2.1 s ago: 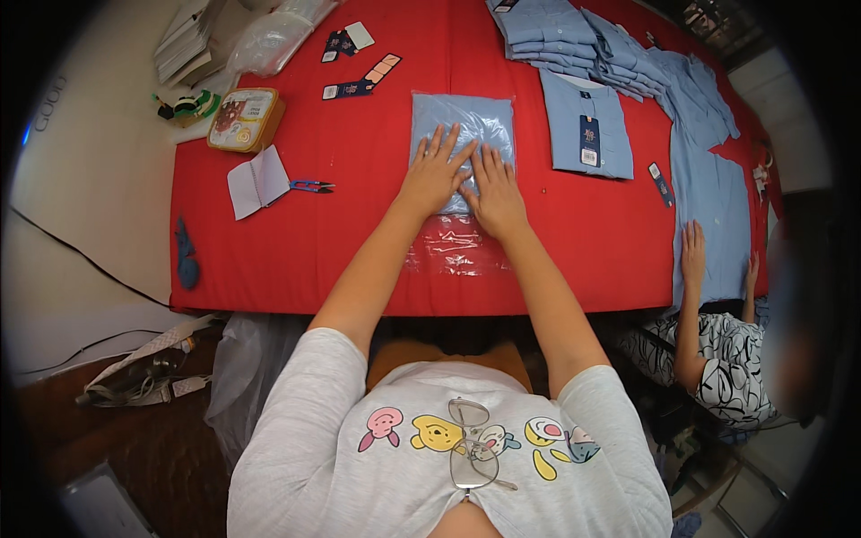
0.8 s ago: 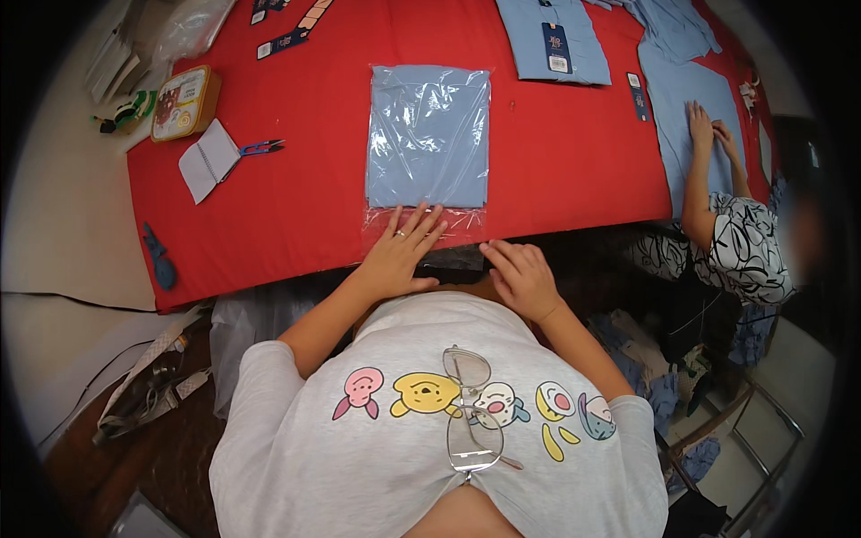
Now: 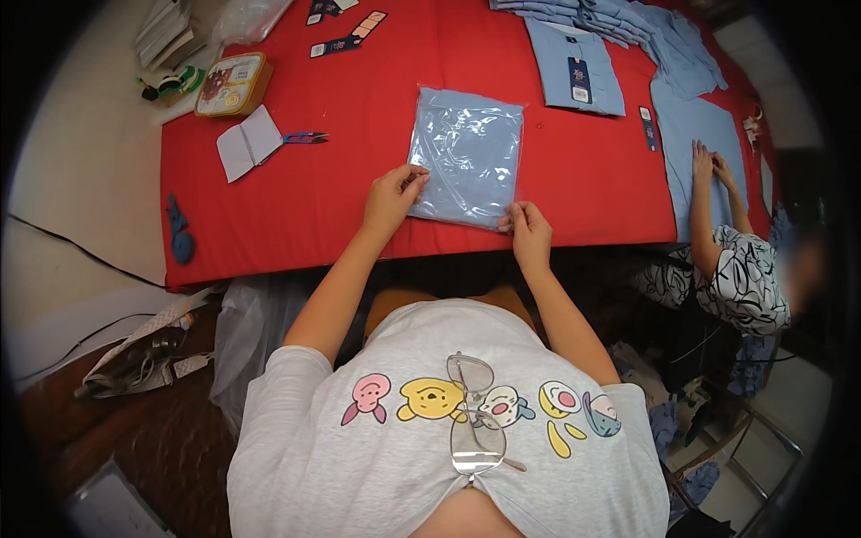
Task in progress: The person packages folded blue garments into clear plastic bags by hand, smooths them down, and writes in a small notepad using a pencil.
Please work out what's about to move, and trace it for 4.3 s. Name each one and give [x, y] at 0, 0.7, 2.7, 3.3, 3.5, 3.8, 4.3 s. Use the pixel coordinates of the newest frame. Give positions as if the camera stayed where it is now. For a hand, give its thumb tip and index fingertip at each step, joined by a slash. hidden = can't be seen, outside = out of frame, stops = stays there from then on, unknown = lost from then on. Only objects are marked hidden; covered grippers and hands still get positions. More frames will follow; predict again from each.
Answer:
folded blue shirt in clear packaging: [465, 157] [463, 149] [429, 4] stops
small white spiral notepad: [249, 144] [249, 144] [249, 144] [250, 134] [247, 133] [259, 131] [275, 115]
yellow pencil: hidden hidden hidden [137, 91] [137, 91] [146, 84] [218, 36]
left hand: [424, 181]/[420, 180] [461, 197]/[462, 162] [295, 149]/[270, 155] [300, 161]/[280, 140] [302, 162]/[283, 140] [305, 174]/[294, 147] [309, 156]/[302, 131]
right hand: [511, 207]/[504, 212] [458, 217]/[467, 173] [533, 20]/[550, 13] [300, 49]/[298, 41] [205, 54]/[215, 50] [154, 76]/[162, 68] outside/[270, 1]

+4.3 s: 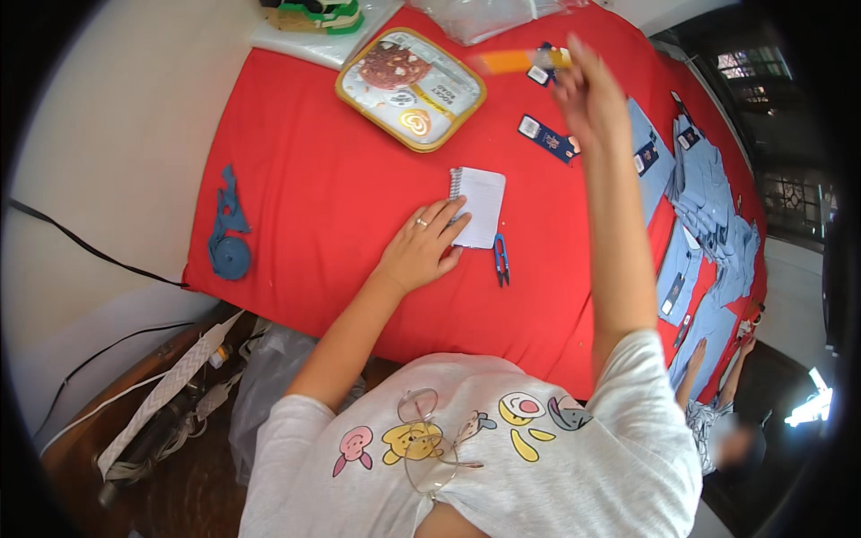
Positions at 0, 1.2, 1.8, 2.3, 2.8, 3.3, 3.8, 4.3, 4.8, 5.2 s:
small white spiral notepad: [476, 207] [522, 194] [519, 194] [519, 195] [517, 194] [517, 195] [518, 200] [277, 117] [298, 137] [298, 137]
yellow pencil: [522, 61] [591, 189] [586, 186] [587, 188] [586, 188] [598, 186] [570, 201] [466, 228] [398, 207] [419, 219]
blue thread snips: [502, 260] [502, 260] [502, 260] [502, 260] [502, 260] [502, 260] [502, 260] [502, 260] [502, 260] [553, 312]
left hand: [457, 247]/[467, 216] [513, 236]/[530, 208] [511, 236]/[530, 206] [511, 236]/[530, 206] [511, 236]/[530, 207] [515, 236]/[528, 206] [503, 191]/[493, 167] [282, 147]/[271, 125] [359, 222]/[348, 199] [453, 243]/[460, 221]
right hand: [575, 47]/[575, 59] [536, 158]/[543, 176] [534, 157]/[541, 177] [536, 158]/[542, 176] [538, 157]/[544, 177] [556, 151]/[553, 171] [537, 209]/[529, 204] [471, 236]/[464, 224] [408, 215]/[402, 179] [539, 310]/[545, 296]

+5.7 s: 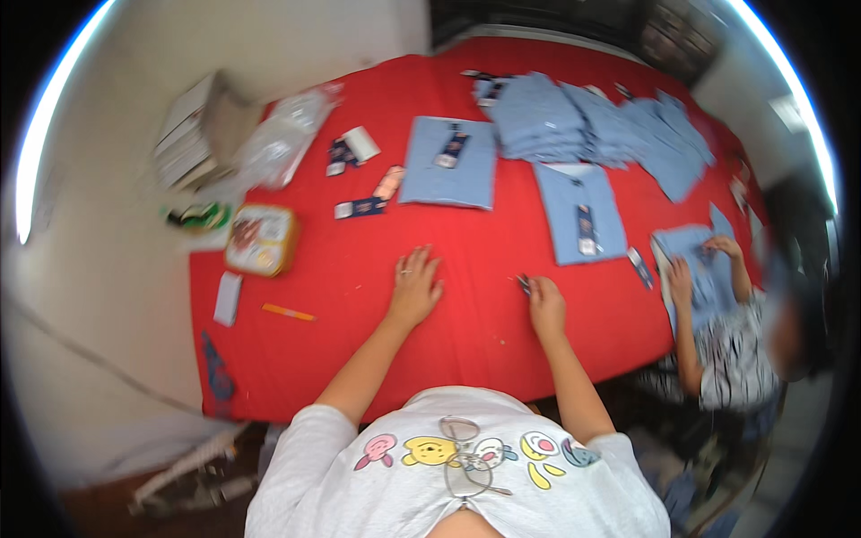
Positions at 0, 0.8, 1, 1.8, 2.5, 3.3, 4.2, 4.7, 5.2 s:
blue thread snips: [526, 285] [297, 255] [257, 234] [250, 243] stops
clear plastic bag: hidden hidden hidden [270, 164] [275, 168] [266, 244] [546, 339] [580, 360] [648, 383]
left hand: [438, 283]/[435, 259] [296, 247]/[296, 244] [267, 230]/[264, 228] [282, 179]/[278, 185] [265, 182]/[267, 178] [292, 167]/[292, 158] [484, 354]/[493, 343] [589, 323]/[595, 307] [548, 262]/[585, 250]
right hand: [534, 282]/[534, 284] [316, 268]/[317, 254] [355, 287]/[353, 271] [349, 239]/[352, 233] [307, 167]/[307, 171] [304, 303]/[305, 304] [613, 352]/[607, 348] [597, 379]/[605, 359] [652, 382]/[650, 374]

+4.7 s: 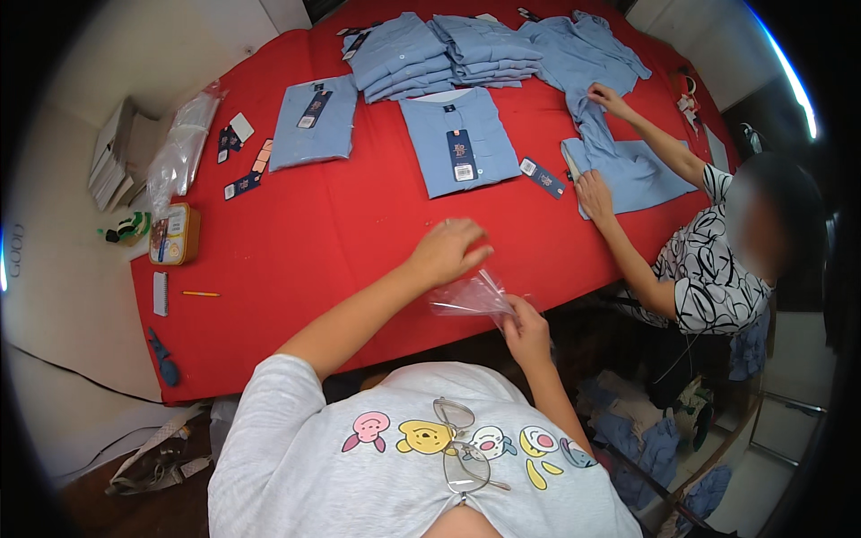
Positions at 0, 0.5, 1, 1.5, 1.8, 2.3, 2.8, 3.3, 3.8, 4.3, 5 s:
clear plastic bag: [478, 299] [572, 319] [525, 324] [415, 357] [403, 372] [466, 370] [525, 395] [515, 403] [456, 409] [442, 370] [404, 386]
folded blue shirt with tag: [459, 140] [449, 154] [410, 316] [410, 320] [410, 320] [410, 320] [410, 320] [410, 320] [410, 320] [410, 320] [401, 315]
left hand: [477, 255]/[483, 236] [433, 198]/[472, 176] [404, 377]/[425, 349] [367, 364]/[370, 354] [328, 365]/[332, 360] [379, 383]/[384, 386] [511, 386]/[515, 362] [507, 384]/[503, 382] [449, 419]/[441, 425] [421, 371]/[418, 371] [350, 361]/[350, 357]
right hand: [504, 318]/[509, 295] [576, 317]/[574, 308] [532, 319]/[524, 307] [485, 337]/[496, 325] [513, 349]/[523, 329] [590, 352]/[598, 348] [534, 397]/[539, 389] [554, 364]/[545, 372] [475, 407]/[491, 399] [478, 352]/[472, 350] [442, 347]/[447, 340]

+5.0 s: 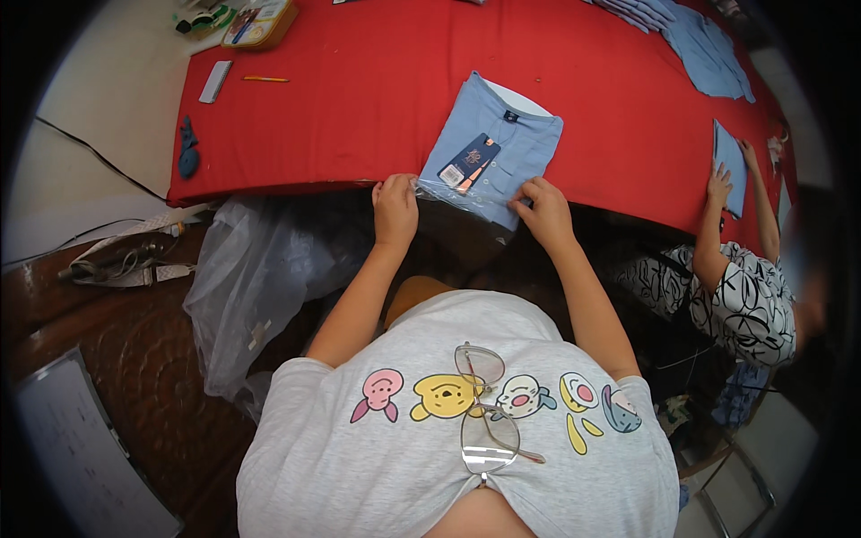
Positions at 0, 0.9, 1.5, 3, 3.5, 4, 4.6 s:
clear plastic bag: [457, 229] [473, 196] [483, 183] [446, 105] [457, 122] [453, 113] [451, 119]
folded blue shirt with tag: [491, 151] [494, 149] [493, 159] [449, 80] [463, 95] [458, 90] [455, 100]
left hand: [412, 181]/[411, 178] [467, 131]/[464, 125] [467, 115]/[470, 110] [433, 141]/[454, 111] [461, 161]/[484, 140] [460, 170]/[481, 136] [459, 168]/[479, 128]
right hand: [514, 204]/[521, 200] [538, 166]/[545, 165] [548, 150]/[552, 146] [434, 204]/[428, 175] [425, 247]/[416, 230] [443, 203]/[441, 192] [469, 196]/[467, 182]

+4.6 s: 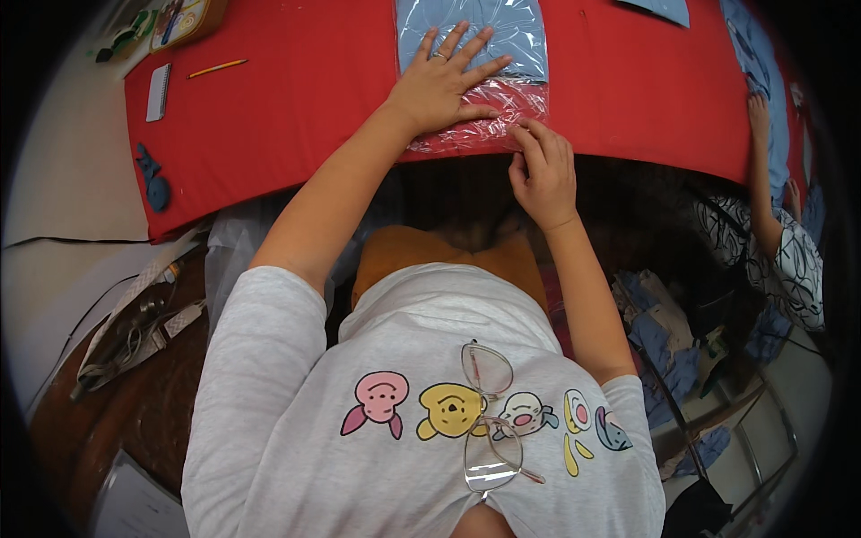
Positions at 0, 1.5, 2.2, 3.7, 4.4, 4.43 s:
clear plastic bag: [474, 54] [476, 73] [478, 72] [470, 52] stops
right hand: [520, 150]/[517, 133] [417, 172]/[417, 163] [422, 189]/[419, 180] [481, 217]/[469, 204] [523, 149]/[512, 126] [525, 145]/[516, 125]

